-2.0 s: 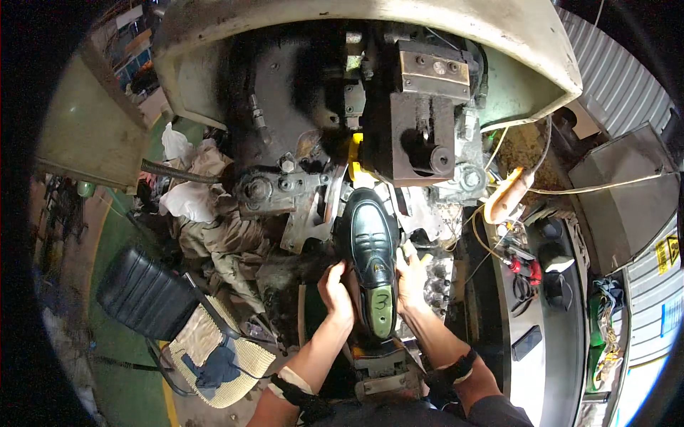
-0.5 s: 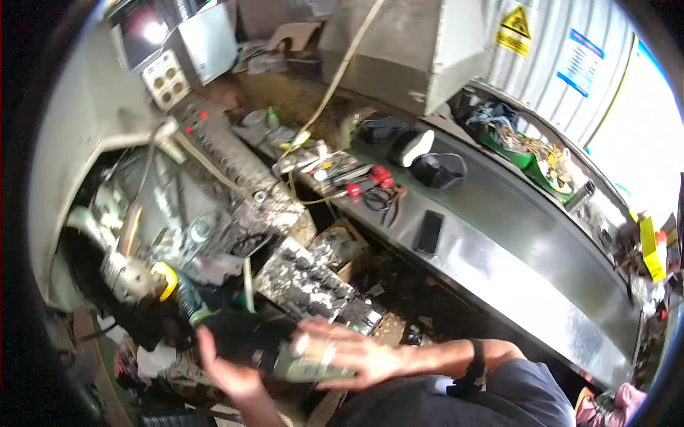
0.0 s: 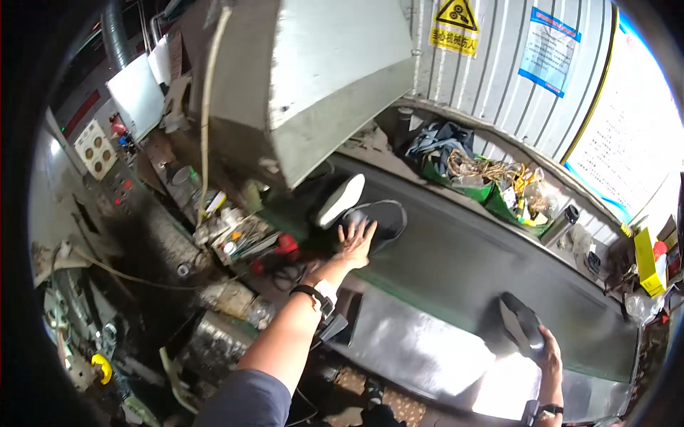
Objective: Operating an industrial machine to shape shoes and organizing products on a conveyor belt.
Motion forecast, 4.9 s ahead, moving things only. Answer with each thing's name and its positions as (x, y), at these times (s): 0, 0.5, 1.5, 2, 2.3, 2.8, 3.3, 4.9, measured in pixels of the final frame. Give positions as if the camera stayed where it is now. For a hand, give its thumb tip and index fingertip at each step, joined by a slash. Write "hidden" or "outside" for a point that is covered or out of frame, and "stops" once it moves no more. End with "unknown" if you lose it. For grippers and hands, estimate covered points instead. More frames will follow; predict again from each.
black loafer on green last: (522, 323) (547, 324) stops
black leather shoe upper: (376, 222) (426, 341) (408, 347) (405, 365) (381, 366) (237, 384) (157, 383) (136, 376)
green shoe last with white insole: (340, 200) (316, 191) (409, 381) (411, 392) (391, 404) (286, 424) (202, 413) (209, 390)
left hand: (365, 262)/(373, 221) (311, 221)/(298, 196) (418, 304)/(413, 308) (417, 329)/(397, 312) (380, 325)/(366, 323) (144, 377)/(119, 380) outside/(147, 417) outside/(220, 422)
right hand: (541, 327)/(534, 324) (443, 368)/(444, 361) (403, 414)/(397, 401) (401, 404)/(428, 382) (414, 379)/(421, 360) (227, 401)/(226, 379) (153, 400)/(152, 383) (156, 362)/(160, 347)

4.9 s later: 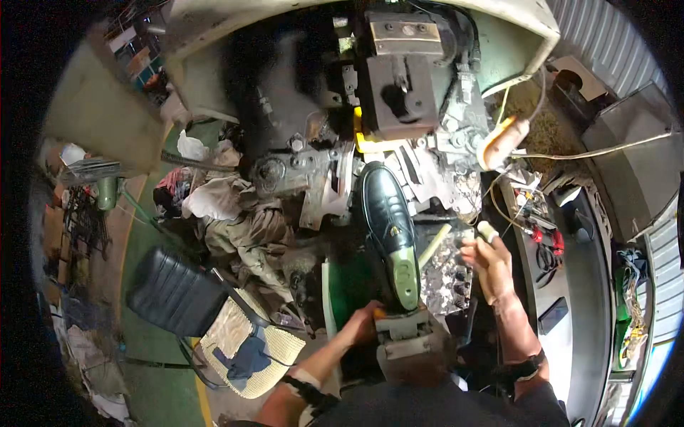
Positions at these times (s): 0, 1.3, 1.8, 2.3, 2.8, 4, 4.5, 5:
black loafer on green last marked 3: hidden (579, 391) (577, 414) stops
black leather shoe upper: (387, 216) (387, 216) (387, 216) (387, 216) (387, 216) (387, 216) (387, 216) (388, 185)
green shoe last with white insole: (404, 275) (404, 275) (404, 275) (404, 275) (404, 275) (404, 275) (404, 275) (392, 229)
black leather shoe upper: (577, 224) (577, 224) (564, 327) (550, 331) (567, 387) (529, 369) (521, 343) (449, 272)
green shoe last with white insole: (570, 196) (570, 196) (581, 221) (591, 248) (576, 348) (520, 395) (512, 389) (468, 344)
left hand: (377, 323)/(375, 306) (569, 282)/(574, 261) (588, 246)/(588, 230) (569, 254)/(580, 245) (542, 381)/(545, 381) (551, 348)/(546, 339) (553, 312)/(543, 305) (402, 229)/(359, 199)
right hand: (476, 241)/(474, 229) (583, 406)/(581, 401) (566, 373)/(559, 376) (553, 346)/(545, 360) (559, 409)/(558, 411) (510, 399)/(535, 394) (544, 358)/(550, 345) (493, 293)/(495, 277)

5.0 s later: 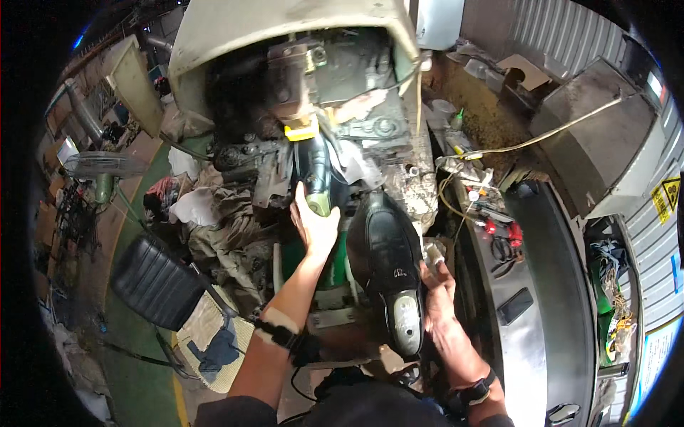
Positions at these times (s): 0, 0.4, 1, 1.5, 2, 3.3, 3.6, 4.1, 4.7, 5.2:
black leather shoe upper: (314, 165) hidden hidden hidden hidden (526, 358) (568, 385) (566, 404) stops
green shoe last with white insole: (317, 201) hidden hidden hidden hidden (539, 357) (564, 384) (562, 402) stops
black leather shoe upper: (387, 254) (320, 212) (315, 188) (316, 190) (318, 178) stops
green shoe last with white insole: (406, 322) (318, 262) (309, 228) (316, 234) (324, 226) stops
black leather shoe upper: hidden hidden hidden hidden hidden (538, 204) (538, 204) (553, 216) (577, 311) (551, 375)
green shoe last with white insole: hidden hidden hidden hidden hidden (555, 199) (545, 194) (536, 189) (528, 186) (616, 288)
left hand: (337, 210)/(299, 183) (288, 233)/(303, 227) (304, 217)/(314, 213) (312, 224)/(322, 222) (333, 314)/(325, 295) (487, 316)/(485, 319) (510, 294)/(507, 287) (527, 226)/(527, 223) (507, 192)/(504, 180) (539, 307)/(555, 306)
right hand: (421, 266)/(426, 253) (360, 226)/(363, 217) (351, 212)/(355, 204) (355, 207)/(362, 208) (397, 211)/(401, 204) (531, 363)/(533, 353) (552, 402)/(566, 400) (537, 345)/(542, 348) (561, 342)/(553, 347) (532, 410)/(529, 399)

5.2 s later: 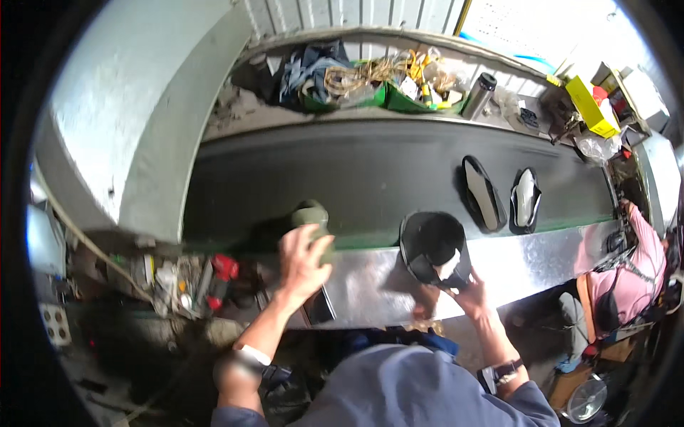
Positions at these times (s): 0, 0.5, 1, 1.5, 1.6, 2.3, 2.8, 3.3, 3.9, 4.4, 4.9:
black leather shoe upper: (435, 249) (422, 305) (414, 299) (409, 326) (407, 338) outside outside outside outside outside outside
green shoe last with white insole: (311, 226) (462, 323) (446, 333) (447, 356) (443, 376) outside outside outside outside outside outside
left hand: (325, 263)/(329, 239) (384, 247)/(405, 259) (379, 258)/(375, 262) (386, 278)/(370, 276) (382, 289)/(367, 289) outside outside outside outside outside outside
right hand: (473, 265)/(456, 261) (457, 331)/(451, 318) (425, 336)/(441, 306) (441, 345)/(443, 304) (438, 307)/(429, 289) outside/(266, 426) outside outside outside stops

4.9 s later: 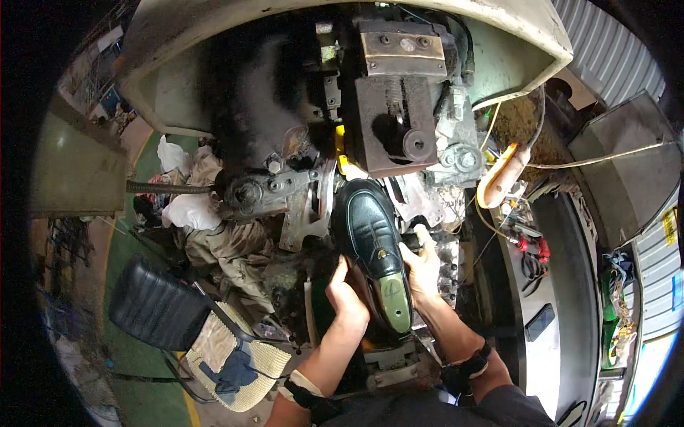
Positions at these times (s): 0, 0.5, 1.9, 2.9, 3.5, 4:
black leather shoe upper: hidden hidden hidden (508, 346) (586, 392) hidden
green shoe last with white insole: hidden hidden hidden (530, 402) (564, 388) hidden
black leather shoe upper: (369, 233) (369, 235) (385, 256) stops
left hand: (340, 257)/(354, 249) (332, 259)/(342, 260) (366, 339)/(362, 324) (497, 296)/(495, 284) (465, 387)/(462, 371) (475, 389)/(475, 370)
right hand: (399, 247)/(415, 226) (403, 243)/(416, 230) (433, 215)/(438, 210) (491, 405)/(538, 372) (581, 400)/(577, 397) (559, 362)/(555, 359)

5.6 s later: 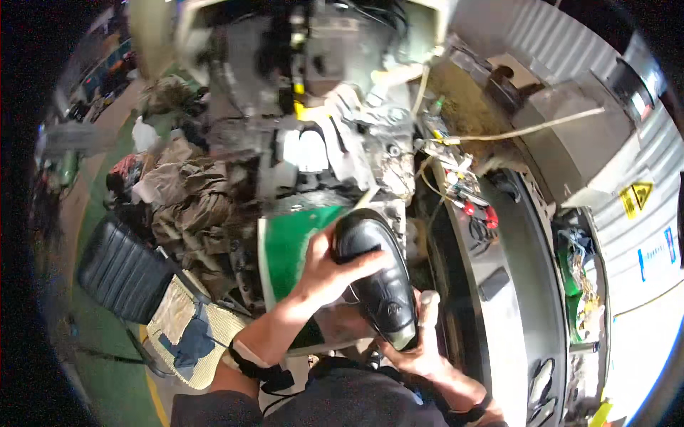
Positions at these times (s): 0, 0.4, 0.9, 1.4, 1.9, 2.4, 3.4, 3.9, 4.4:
black leather shoe upper: (374, 272) (462, 293) (543, 335) hidden hidden hidden hidden hidden hidden
green shoe last with white insole: (401, 335) (469, 352) (542, 344) hidden hidden hidden hidden hidden hidden
left hand: (377, 244)/(370, 218) (468, 259)/(460, 249) (474, 328)/(471, 317) (339, 289)/(337, 282) (271, 278)/(259, 257) stops
right hand: (384, 334)/(427, 282) (438, 383)/(495, 336) (552, 337)/(544, 333) (531, 323)/(540, 318) (377, 177)/(381, 164) (373, 174)/(368, 175) (383, 160)/(383, 155) (378, 156)/(381, 152) (372, 157)/(372, 153)

